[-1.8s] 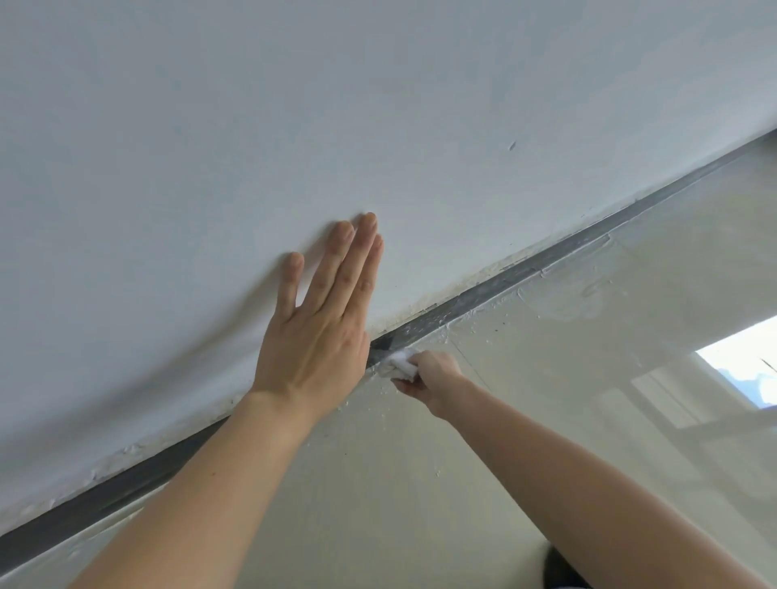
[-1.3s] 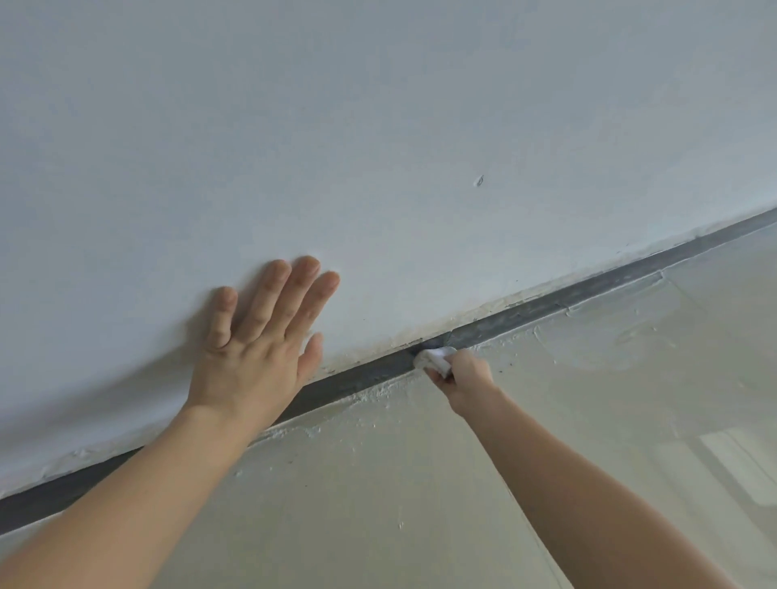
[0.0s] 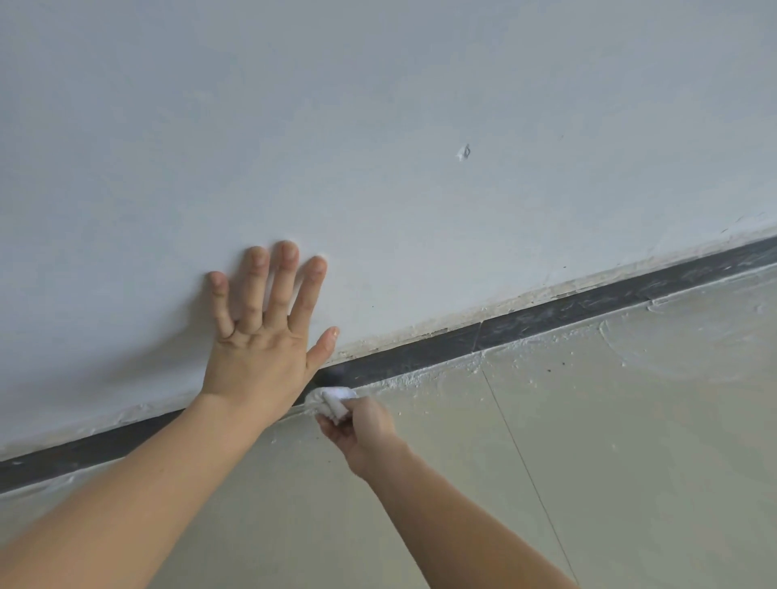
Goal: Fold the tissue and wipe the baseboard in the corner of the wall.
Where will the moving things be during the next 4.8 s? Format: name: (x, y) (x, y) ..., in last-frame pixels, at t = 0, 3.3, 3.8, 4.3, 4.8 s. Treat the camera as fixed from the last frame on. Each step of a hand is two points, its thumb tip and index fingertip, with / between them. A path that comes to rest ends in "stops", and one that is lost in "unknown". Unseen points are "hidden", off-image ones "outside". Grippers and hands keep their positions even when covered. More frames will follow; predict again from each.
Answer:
crumpled white tissue: (330, 401) (630, 291) (748, 259) (703, 277) (642, 289)
left hand: (335, 321)/(314, 254) (637, 244)/(702, 192) (667, 232)/(725, 190) (697, 222)/(744, 185) (669, 228)/(754, 177)
right hand: (337, 416)/(322, 406) (638, 305)/(652, 292) (754, 257)/(745, 253) (691, 281)/(705, 280) (616, 291)/(632, 285)

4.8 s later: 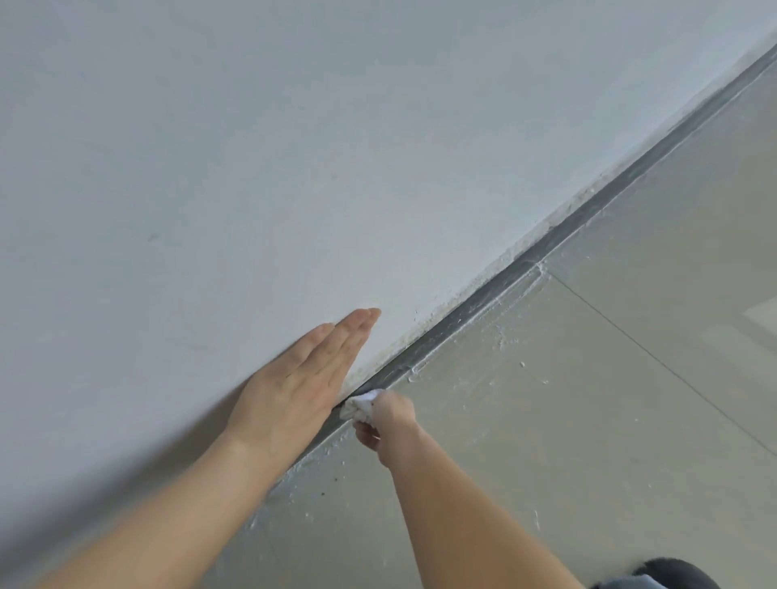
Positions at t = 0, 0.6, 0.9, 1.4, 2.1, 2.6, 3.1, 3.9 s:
crumpled white tissue: (359, 407) (456, 378) (403, 376) (493, 316) (482, 312) (457, 331) (471, 327) (501, 293)
left hand: (324, 378)/(362, 322) (367, 358)/(396, 294) (372, 333)/(407, 272) (372, 327)/(412, 267) (385, 329)/(420, 271) (384, 326)/(423, 266) (434, 296)/(473, 230) (434, 287)/(474, 222)
right hand: (339, 415)/(339, 417) (470, 370)/(446, 386) (414, 383)/(400, 385) (506, 312)/(496, 319) (490, 316)/(477, 312) (469, 323)/(477, 319) (488, 323)/(472, 322) (505, 293)/(495, 289)

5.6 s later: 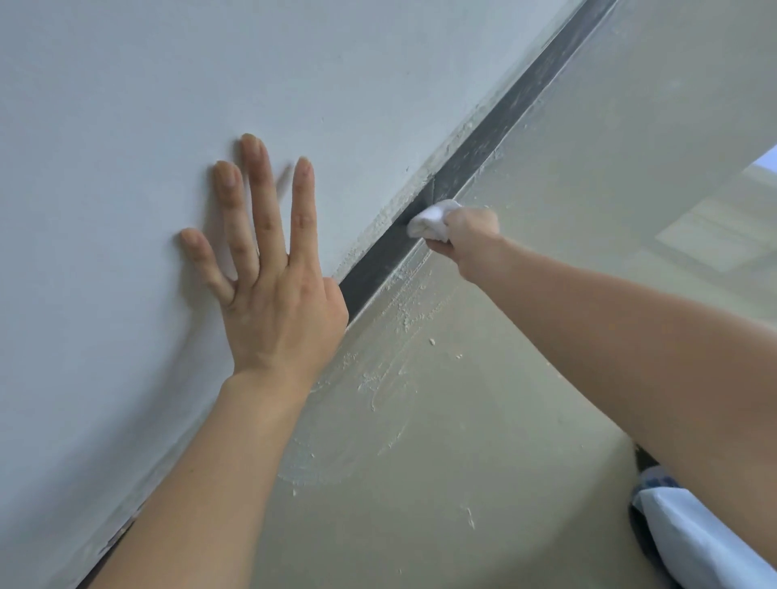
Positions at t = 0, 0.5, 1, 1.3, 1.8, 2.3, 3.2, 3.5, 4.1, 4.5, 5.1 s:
crumpled white tissue: hidden hidden (440, 217) (448, 181) (456, 185) (542, 87) (508, 148) (471, 177) (536, 115) (581, 71) (558, 55)
left hand: (291, 279)/(290, 154) (340, 230)/(360, 122) (428, 82)/outside (430, 89)/outside (460, 92)/(485, 15) (511, 46)/outside outside outside outside outside outside

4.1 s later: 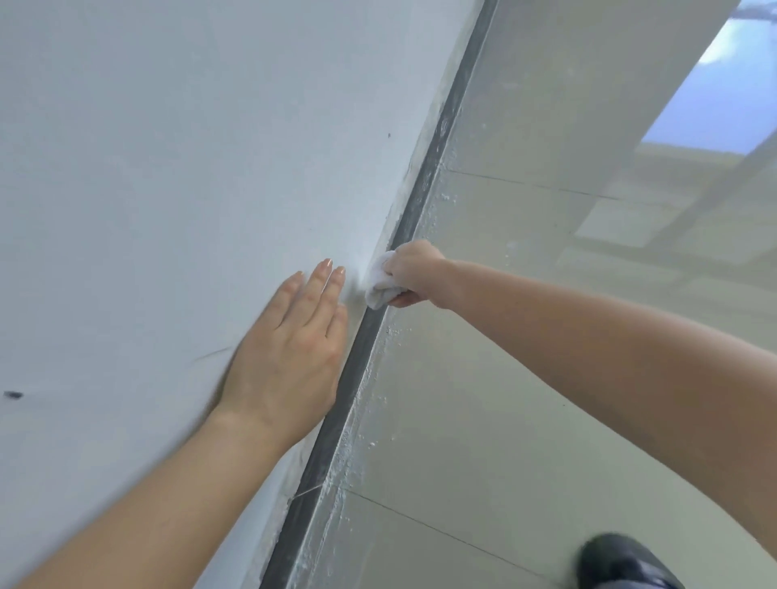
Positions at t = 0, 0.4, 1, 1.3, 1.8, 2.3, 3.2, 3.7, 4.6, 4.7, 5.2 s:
crumpled white tissue: (386, 357) (414, 306) (392, 275) (416, 244) (403, 265) (423, 234) (419, 225) (457, 139) (460, 166) (440, 208) (395, 277)
left hand: (318, 342)/(325, 297) (367, 251)/(369, 212) (369, 244)/(363, 202) (370, 241)/(360, 206) (378, 233)/(358, 207) (401, 199)/(399, 148) (392, 201)/(411, 137) (397, 204)/(410, 140) (393, 200)/(408, 140) (396, 197)/(411, 136) (391, 204)/(379, 166)

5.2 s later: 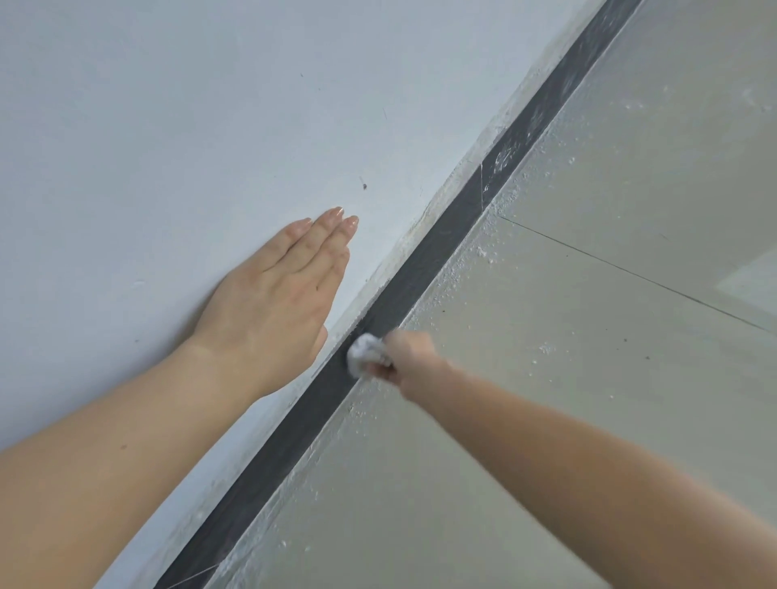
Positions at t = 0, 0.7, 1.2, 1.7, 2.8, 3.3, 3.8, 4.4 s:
crumpled white tissue: (365, 355) (475, 290) (724, 56) outside (483, 204) (501, 193) (578, 79) (558, 107)
left hand: (323, 296)/(339, 230) (356, 275)/(378, 203) (545, 29)/outside outside (537, 4)/outside (528, 6)/outside (524, 34)/outside (525, 43)/outside
right hand: (370, 343)/(370, 345) (490, 287)/(472, 275) (750, 42)/(708, 50) outside (496, 197)/(490, 204) (517, 189)/(503, 193) (579, 88)/(583, 78) (568, 102)/(568, 93)

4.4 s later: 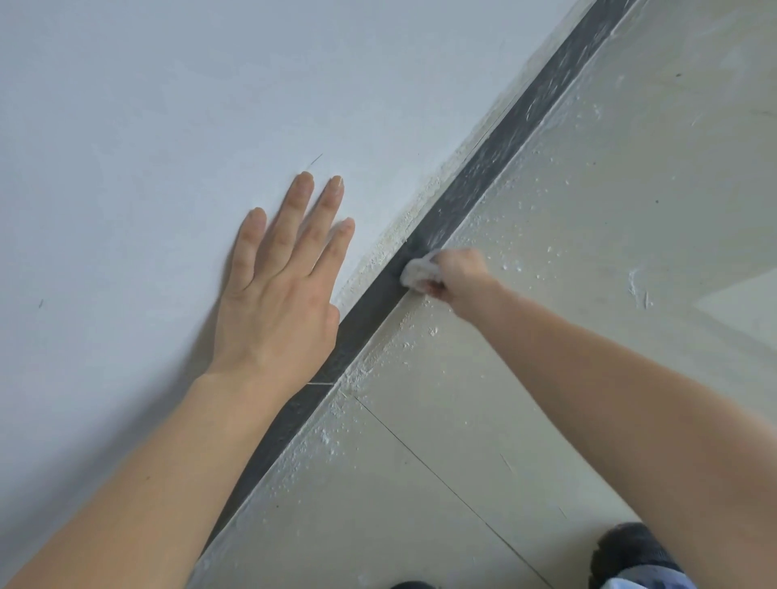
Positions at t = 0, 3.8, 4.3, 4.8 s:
crumpled white tissue: (420, 272) hidden (551, 125) (484, 168)
left hand: (308, 292)/(337, 212) (417, 189)/(424, 117) (461, 138)/(487, 56) (530, 27)/outside

